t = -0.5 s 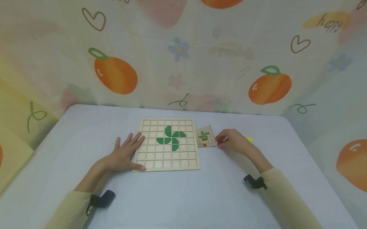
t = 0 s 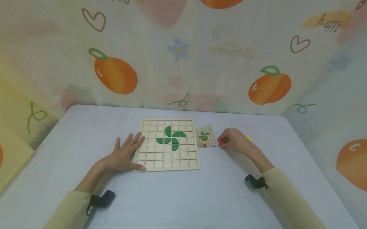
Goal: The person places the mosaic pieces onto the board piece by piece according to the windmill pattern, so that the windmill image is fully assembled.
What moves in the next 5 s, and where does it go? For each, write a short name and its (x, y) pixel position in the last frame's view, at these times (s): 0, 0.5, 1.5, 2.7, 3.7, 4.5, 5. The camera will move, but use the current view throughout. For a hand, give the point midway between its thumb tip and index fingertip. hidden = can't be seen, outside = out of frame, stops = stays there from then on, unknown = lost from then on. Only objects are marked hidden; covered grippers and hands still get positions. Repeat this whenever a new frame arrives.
red square tile: (222, 143) (217, 142) (183, 142) (168, 148) stops
right hand: (215, 144) (212, 142) (179, 143) (165, 146) (170, 144) (207, 135) (226, 133)

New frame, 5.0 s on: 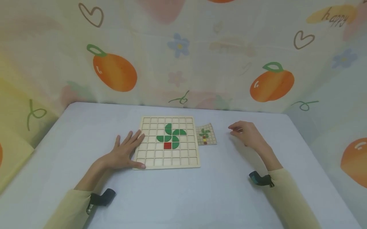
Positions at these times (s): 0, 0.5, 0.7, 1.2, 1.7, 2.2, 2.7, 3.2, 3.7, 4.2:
yellow square tile: (249, 138) (249, 138) (249, 137) (250, 140) (251, 139) (248, 134) (233, 133) (218, 135) (201, 137) (184, 143)
right hand: (227, 131) (241, 136) (243, 137) (245, 140) (246, 139) (244, 133) (230, 133) (215, 134) (197, 137) (181, 141)

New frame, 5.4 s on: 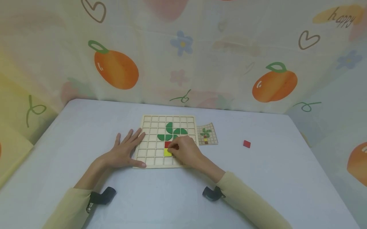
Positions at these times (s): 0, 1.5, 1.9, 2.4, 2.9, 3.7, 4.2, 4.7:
red square tile: (247, 144) (247, 144) (247, 144) (247, 143) (247, 143) (247, 146) (242, 142) (229, 142)
right hand: (165, 150) (196, 140) (217, 139) (236, 139) (241, 143) (242, 144) (238, 141) (225, 141)

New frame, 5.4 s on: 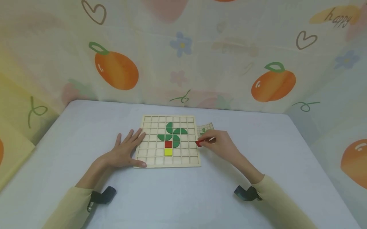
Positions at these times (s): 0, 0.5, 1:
red square tile: (200, 143) (181, 151) (170, 160)
right hand: (195, 143) (178, 150) (167, 159)

